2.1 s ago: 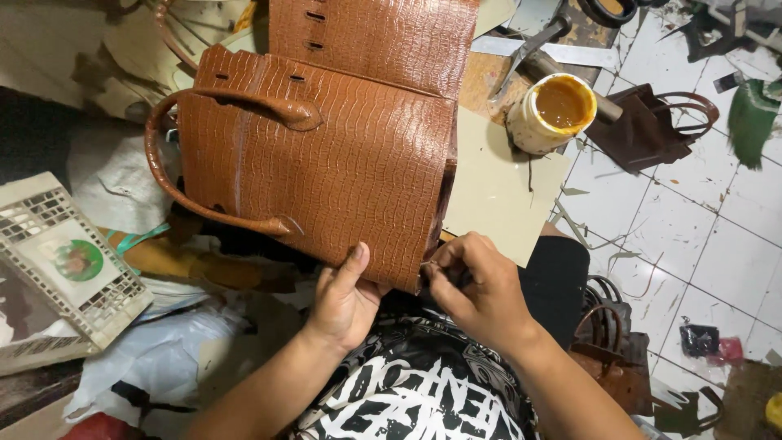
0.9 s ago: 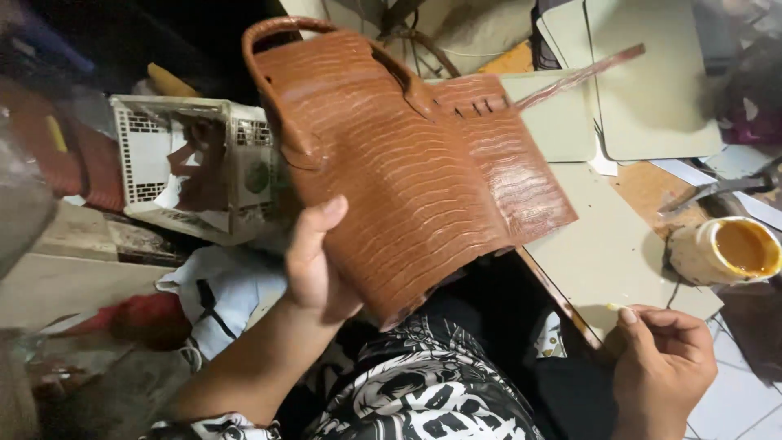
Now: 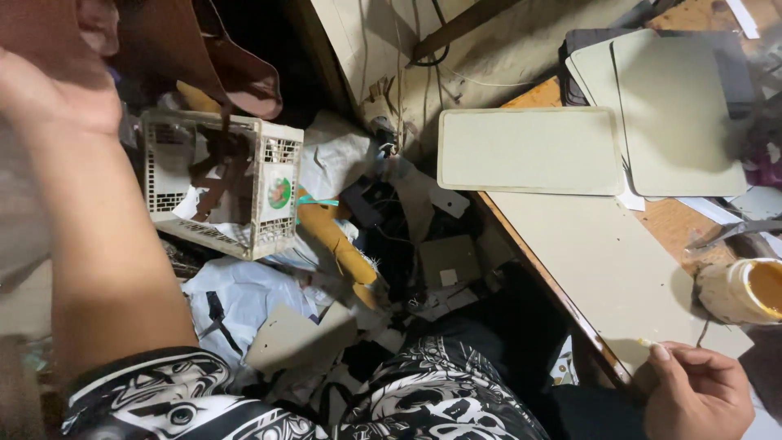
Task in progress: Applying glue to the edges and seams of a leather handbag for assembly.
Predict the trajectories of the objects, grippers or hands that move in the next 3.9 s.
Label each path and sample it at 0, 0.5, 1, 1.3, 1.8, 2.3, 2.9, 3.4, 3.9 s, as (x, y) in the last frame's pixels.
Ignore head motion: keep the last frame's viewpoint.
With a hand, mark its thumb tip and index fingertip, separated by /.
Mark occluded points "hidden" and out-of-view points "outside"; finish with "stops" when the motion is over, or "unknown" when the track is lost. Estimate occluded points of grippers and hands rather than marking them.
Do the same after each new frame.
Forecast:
brown crocodile-pattern leather handbag: (153, 46) (193, 130) (197, 133) (272, 153) hidden hidden hidden hidden hidden
small glue applicator stick: (648, 345) (646, 345) (670, 346) (702, 360) outside hidden hidden hidden hidden
left hand: outside (201, 199)/(218, 200) (190, 198)/(186, 206) (283, 191)/(269, 181) (622, 405)/(674, 358) (601, 367)/(642, 339) (588, 375)/(641, 324) (570, 365)/(607, 309) (573, 367)/(620, 313)
right hand: (667, 353)/(692, 363) (667, 353)/(692, 365) (688, 362)/(709, 367) (704, 403)/(741, 385) outside outside outside outside outside

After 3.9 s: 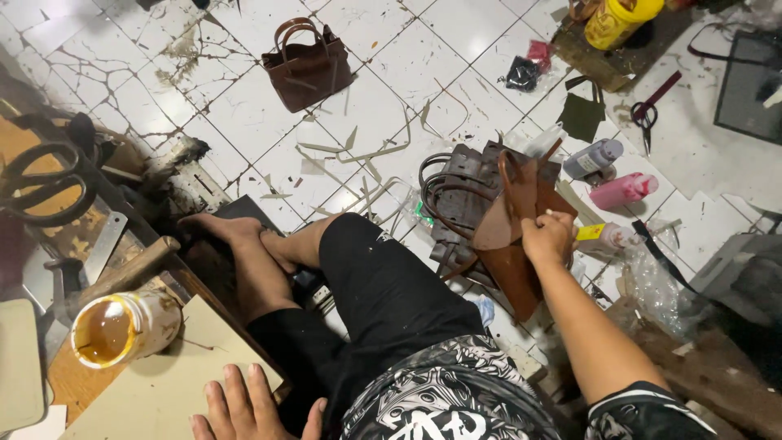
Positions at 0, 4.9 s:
left hand: (323, 398)/(254, 366) outside

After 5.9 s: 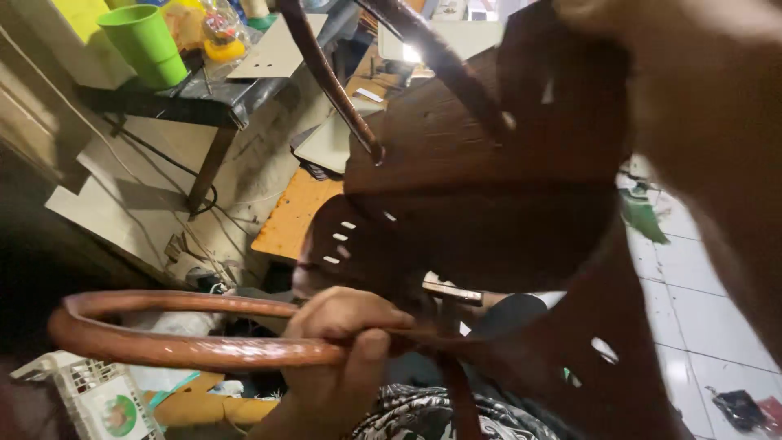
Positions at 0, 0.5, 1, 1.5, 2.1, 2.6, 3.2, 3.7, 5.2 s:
brown crocodile-pattern leather handbag with straps: (489, 232) (380, 311) (326, 261) (350, 224) (377, 219) (397, 199) (393, 217) (381, 217) (375, 216)
small glue applicator stick: hidden hidden (479, 147) (507, 206) (470, 235) (463, 247) (462, 253) (450, 247) (413, 297)
left hand: (386, 334)/(401, 320) (257, 283)/(256, 268) (168, 182)/(182, 184) (240, 107)/(264, 120) (307, 112)/(318, 130) (328, 103)/(334, 117) (322, 200)/(305, 172) (393, 331)/(356, 274) (399, 251)/(400, 248)
right hand: outside/(558, 15) (380, 129)/(396, 152) (478, 167)/(468, 185) (492, 241)/(507, 216) (440, 288)/(477, 240) (438, 295)/(473, 251) (439, 297)/(472, 256) (430, 302)/(469, 252) (427, 334)/(437, 301)

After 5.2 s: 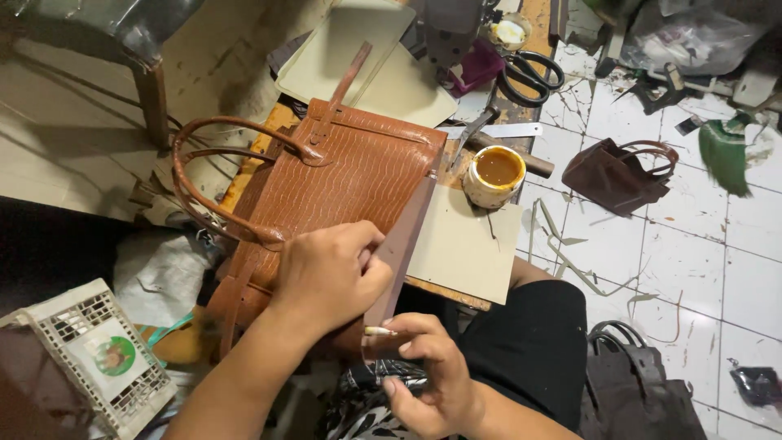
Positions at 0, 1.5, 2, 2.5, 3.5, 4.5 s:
brown crocodile-pattern leather handbag with straps: (336, 208) (301, 204) (298, 202) (288, 199) (268, 200) (266, 202)
small glue applicator stick: (379, 331) (501, 165) (506, 176) (437, 194) hidden hidden
left hand: (369, 257)/(372, 252) (315, 256)/(325, 239) (310, 254)/(320, 237) (308, 250)/(318, 237) (309, 253)/(314, 240) (308, 251)/(312, 243)
right hand: (393, 380)/(408, 349) (513, 166)/(515, 152) (514, 180)/(515, 167) (445, 195)/(443, 189) (444, 203)/(429, 177) (438, 207)/(430, 189)

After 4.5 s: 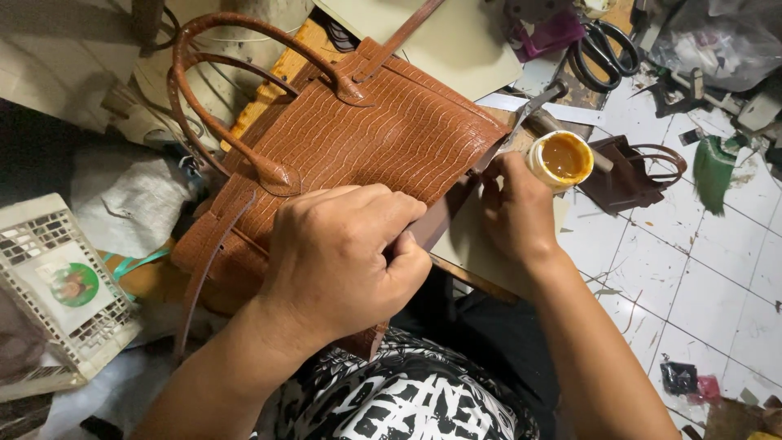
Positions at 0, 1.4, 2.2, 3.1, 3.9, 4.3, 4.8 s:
brown crocodile-pattern leather handbag with straps: (360, 156) (361, 155) (362, 158) (374, 151) (379, 149) (375, 146) (365, 147)
small glue applicator stick: hidden (477, 178) (571, 156) (571, 186) (476, 187) stops
left hand: (400, 231)/(410, 223) (404, 228)/(413, 224) (402, 224)/(418, 213) (402, 214)/(417, 208) (411, 218)/(428, 209) (414, 216)/(427, 207) (409, 219)/(416, 213)
right hand: (489, 193)/(492, 172) (478, 194)/(485, 182) (589, 159)/(594, 157) (585, 191)/(592, 188) (484, 204)/(487, 191) (451, 235)/(461, 228) (475, 198)/(485, 185)

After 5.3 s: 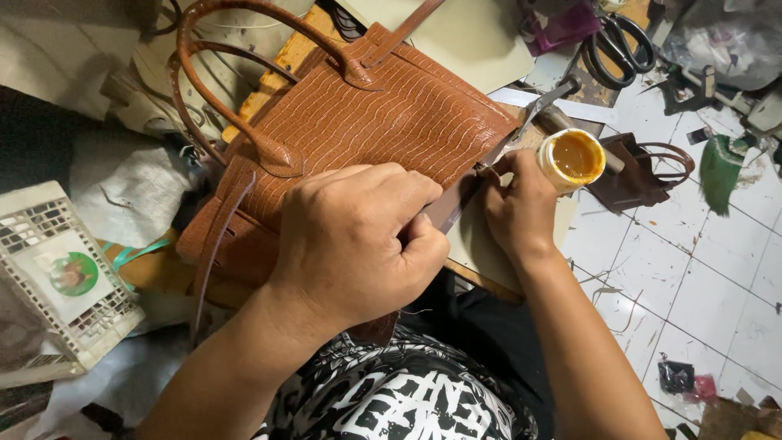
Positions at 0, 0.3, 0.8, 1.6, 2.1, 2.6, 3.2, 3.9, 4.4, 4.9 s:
brown crocodile-pattern leather handbag with straps: (367, 137) (368, 137) (372, 136) (371, 120) (392, 89) (403, 88) (384, 106) (381, 109) (393, 107) (389, 106)
small glue applicator stick: (486, 170) hidden hidden (579, 154) (563, 160) (578, 179) hidden hidden hidden hidden
left hand: (415, 213)/(420, 212) (412, 212)/(419, 213) (415, 211)/(424, 211) (412, 179)/(424, 178) (428, 150)/(442, 149) (421, 150)/(439, 147) (418, 173)/(430, 169) (421, 179)/(434, 167) (426, 177)/(437, 172) (431, 177)/(444, 164)
right hand: (492, 176)/(505, 169) (496, 173)/(506, 163) (487, 191)/(493, 179) (590, 154)/(602, 150) (581, 164)/(589, 159) (592, 180)/(602, 176) (445, 239)/(459, 230) (446, 253)/(450, 245) (430, 277)/(431, 269) (452, 251)/(453, 241)

